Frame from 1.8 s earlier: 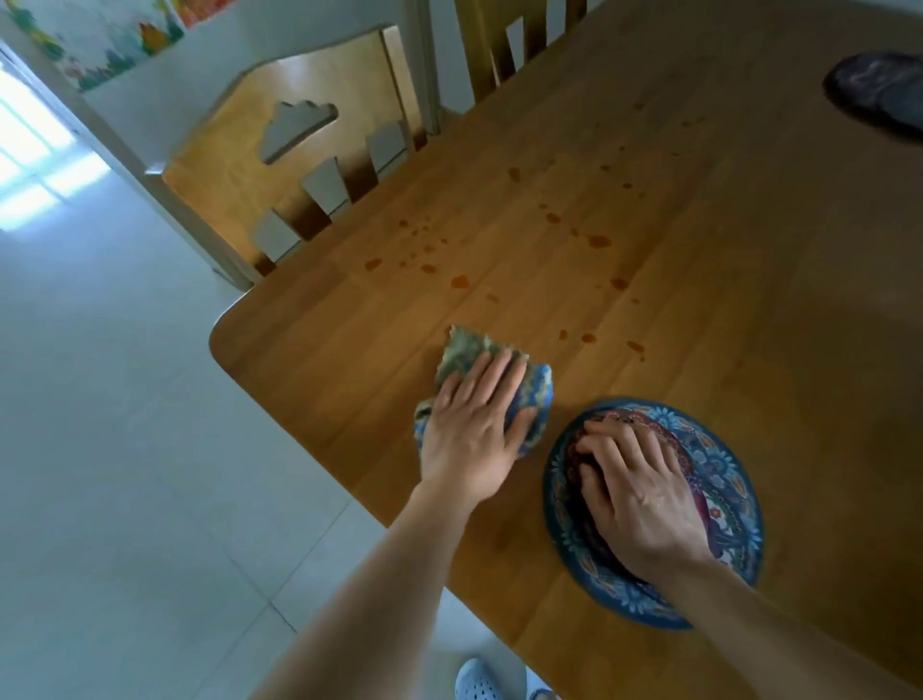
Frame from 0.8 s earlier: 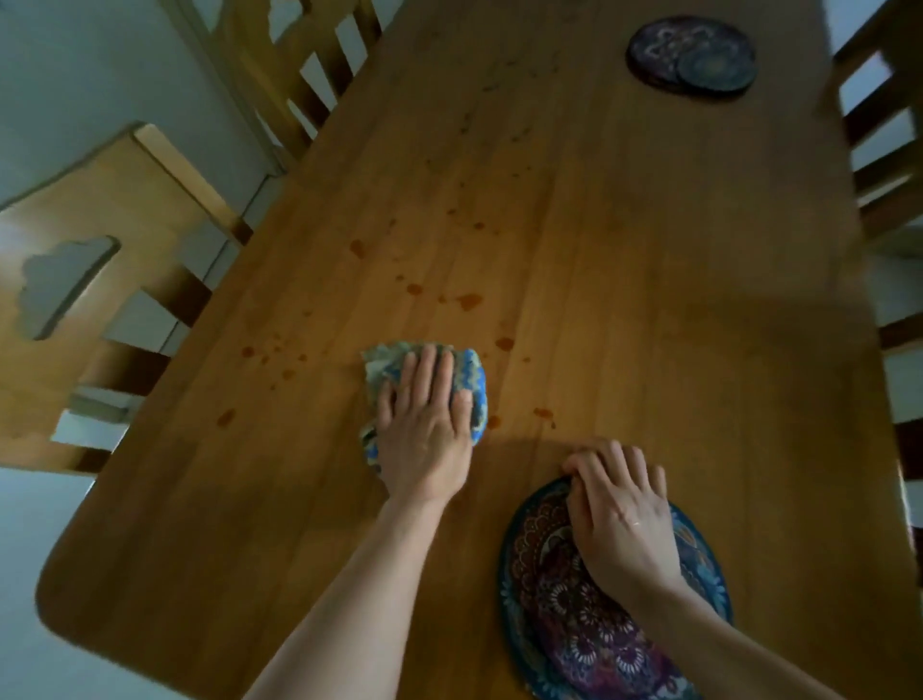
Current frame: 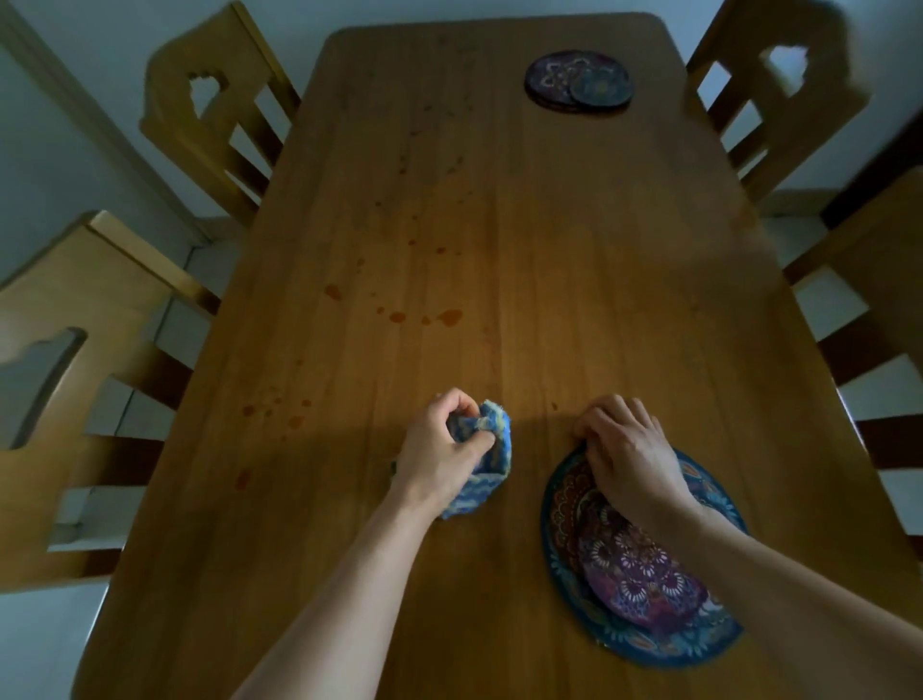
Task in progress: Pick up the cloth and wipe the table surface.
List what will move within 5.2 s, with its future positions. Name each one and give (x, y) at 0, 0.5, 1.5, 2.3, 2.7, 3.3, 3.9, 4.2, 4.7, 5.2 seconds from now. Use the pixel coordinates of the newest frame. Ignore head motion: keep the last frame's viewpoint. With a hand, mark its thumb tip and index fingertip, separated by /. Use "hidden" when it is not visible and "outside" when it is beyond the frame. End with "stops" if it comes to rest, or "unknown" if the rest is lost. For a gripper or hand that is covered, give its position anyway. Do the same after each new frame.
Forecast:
blue and green patterned cloth: (469, 458) (490, 455) (456, 451) (432, 487) (368, 455) (253, 542) (247, 574) (231, 641) (296, 534) (262, 638)
left hand: (491, 433)/(477, 427) (407, 410)/(417, 414) (412, 440)/(388, 409) (337, 457)/(333, 419) (176, 521)/(156, 494) (160, 522)/(148, 493) (161, 523)/(159, 492) (153, 528)/(158, 493) (59, 624)/(106, 556) (116, 640)/(138, 565)
right hand: (586, 436)/(581, 437) (468, 523)/(487, 496) (420, 478)/(432, 416) (406, 480)/(445, 426) (341, 443)/(375, 393) (230, 579)/(198, 519) (188, 612)/(194, 530) (229, 641)/(189, 587) (259, 559)/(305, 498) (253, 674)/(267, 606)

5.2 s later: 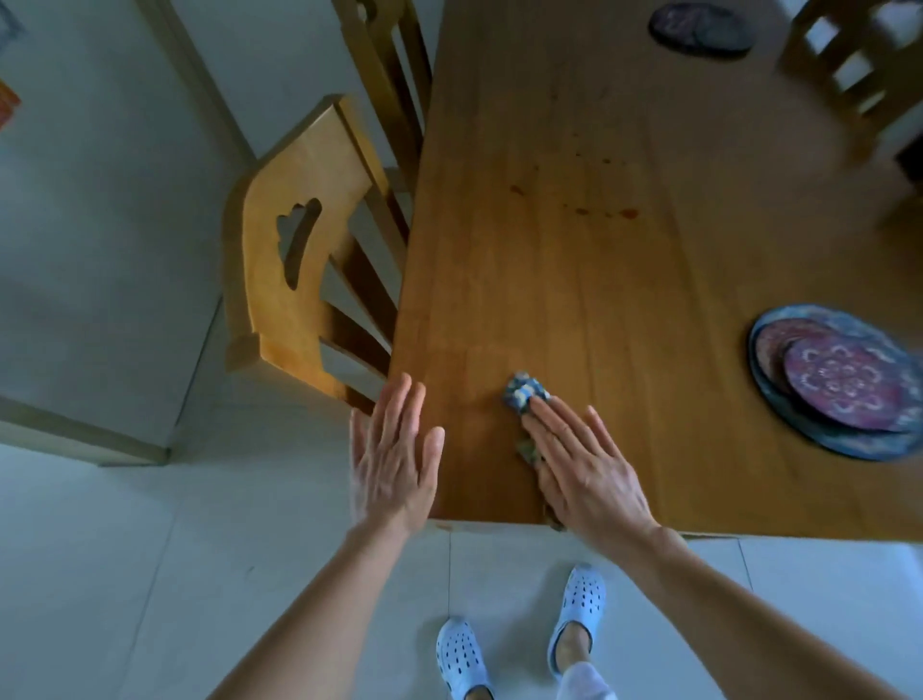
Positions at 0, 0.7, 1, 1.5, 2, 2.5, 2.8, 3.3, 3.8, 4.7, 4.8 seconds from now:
blue and green patterned cloth: (537, 437) (602, 402) (669, 329) (653, 207) (492, 222) (598, 241) (569, 220) (536, 265) (601, 250) (600, 401) (579, 404)
left hand: (437, 423)/(418, 382) (482, 385)/(467, 365) (489, 295)/(465, 264) (488, 252)/(457, 238) (483, 255)/(456, 242) (483, 251)/(457, 232) (484, 251)/(457, 234) (492, 245)/(463, 222) (506, 259)/(484, 227) (537, 292)/(537, 258) (535, 294)/(536, 258)
right hand: (542, 459)/(530, 419) (596, 420)/(607, 406) (651, 333)/(681, 307) (635, 205)/(665, 188) (490, 220)/(477, 193) (641, 209)/(645, 180) (562, 208)/(562, 195) (540, 280)/(526, 251) (584, 250)/(593, 230) (571, 389)/(616, 390) (543, 389)/(591, 390)

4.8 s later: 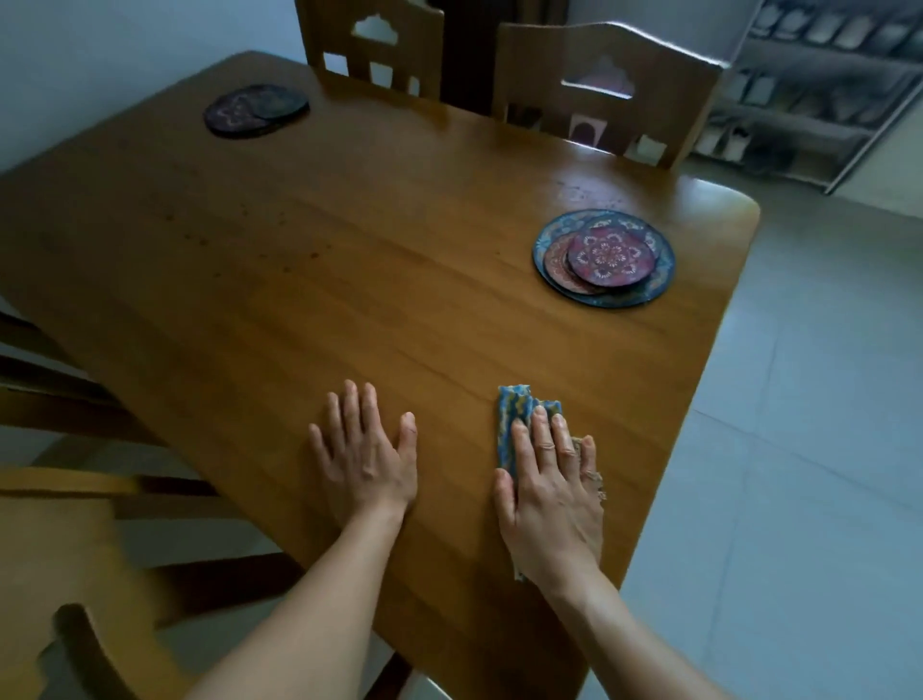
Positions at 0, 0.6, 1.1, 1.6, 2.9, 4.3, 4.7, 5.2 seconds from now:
blue and green patterned cloth: (534, 447) (486, 449) (367, 392) (293, 332) (216, 262) (147, 228) (176, 274) (234, 212)
left hand: (406, 412)/(364, 383) (406, 414)/(366, 380) (271, 362)/(297, 360) (150, 291)/(150, 272) (139, 280)/(159, 276) (123, 248)/(139, 234) (126, 250)/(145, 240) (123, 245)/(149, 239)
right hand: (503, 471)/(525, 427) (446, 463)/(476, 429) (318, 397)/(361, 379) (262, 331)/(293, 309) (176, 257)/(207, 238) (153, 195)/(134, 186) (243, 251)/(259, 229) (246, 195)/(287, 183)

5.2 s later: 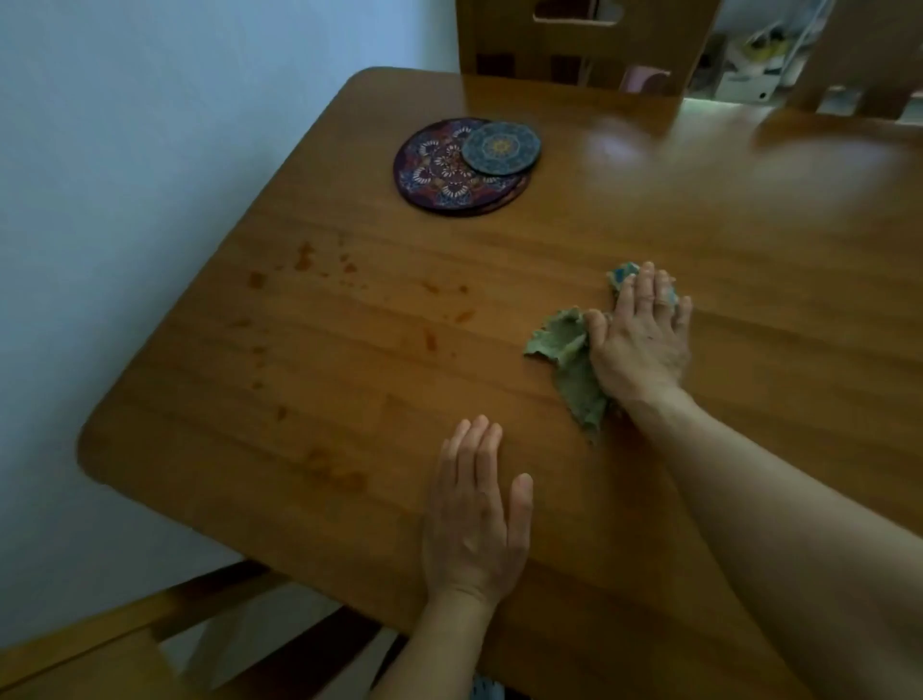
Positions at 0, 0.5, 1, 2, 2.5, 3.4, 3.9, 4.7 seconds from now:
blue and green patterned cloth: (594, 346) (716, 458) (593, 489) (412, 524) (232, 331) (252, 407) (219, 294) (379, 418)
left hand: (521, 468)/(500, 426) (523, 476)/(496, 428) (525, 473)/(500, 429) (165, 373)/(170, 354) (168, 382)/(168, 357) (160, 380)/(161, 353) (144, 373)/(158, 345) (246, 331)/(238, 304)
right hand: (592, 313)/(632, 278) (709, 434)/(735, 369) (567, 482)/(607, 396) (370, 530)/(478, 434) (218, 320)/(275, 266) (264, 394)/(271, 349) (219, 295)/(227, 263) (373, 435)/(388, 395)

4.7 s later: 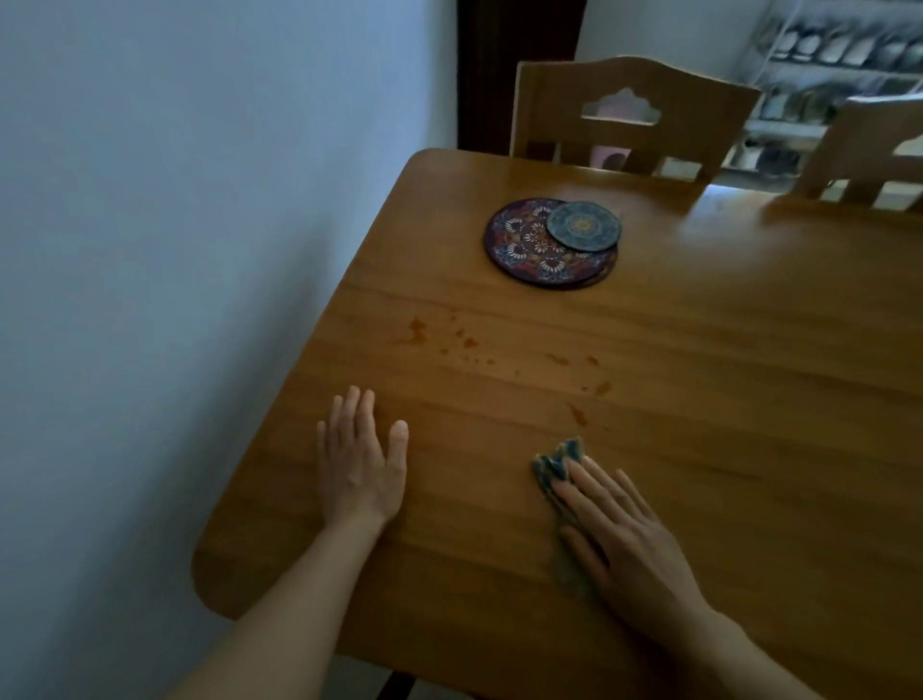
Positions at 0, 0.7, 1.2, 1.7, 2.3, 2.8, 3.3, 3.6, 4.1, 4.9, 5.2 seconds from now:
blue and green patterned cloth: (568, 505) (429, 400) (559, 377) (342, 358) (439, 339) (363, 373) (476, 319) (417, 398) (527, 505) (372, 544) (570, 531)
left hand: (396, 420)/(364, 388) (404, 427)/(369, 388) (347, 386)/(338, 355) (332, 376)/(314, 344) (332, 375)/(323, 348) (329, 377)/(312, 348) (345, 380)/(341, 352) (339, 383)/(332, 356) (308, 500)/(317, 459) (303, 498)/(295, 453) (343, 515)/(340, 465)
right hand: (566, 525)/(555, 478) (426, 424)/(418, 383) (556, 363)/(576, 350) (346, 378)/(337, 357) (428, 357)/(429, 332) (338, 407)/(321, 381) (451, 327)/(459, 302) (409, 420)/(407, 391) (499, 548)/(512, 503) (348, 609)/(322, 563) (562, 568)/(562, 510)

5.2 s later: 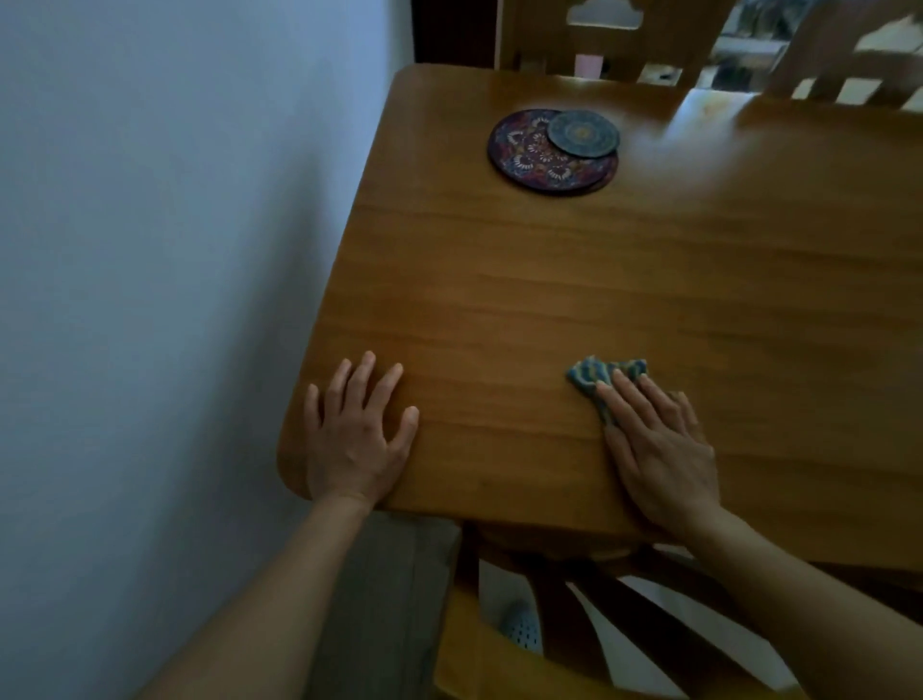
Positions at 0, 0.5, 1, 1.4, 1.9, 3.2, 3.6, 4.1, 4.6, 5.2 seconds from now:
blue and green patterned cloth: (616, 393) (571, 368) (905, 315) (690, 224) (791, 296) outside (756, 236) outside outside outside
left hand: (411, 406)/(394, 369) (515, 366)/(496, 333) (686, 344)/(644, 302) (684, 342)/(639, 303) (670, 344)/(638, 307) (813, 309)/(760, 275) (811, 312)/(755, 278) (805, 313)/(757, 278) (898, 365)/(839, 351) outside
right hand: (614, 421)/(604, 380) (572, 395)/(551, 359) (883, 323)/(889, 303) (670, 231)/(662, 209) (804, 323)/(774, 297) outside (754, 250)/(722, 236) outside outside outside

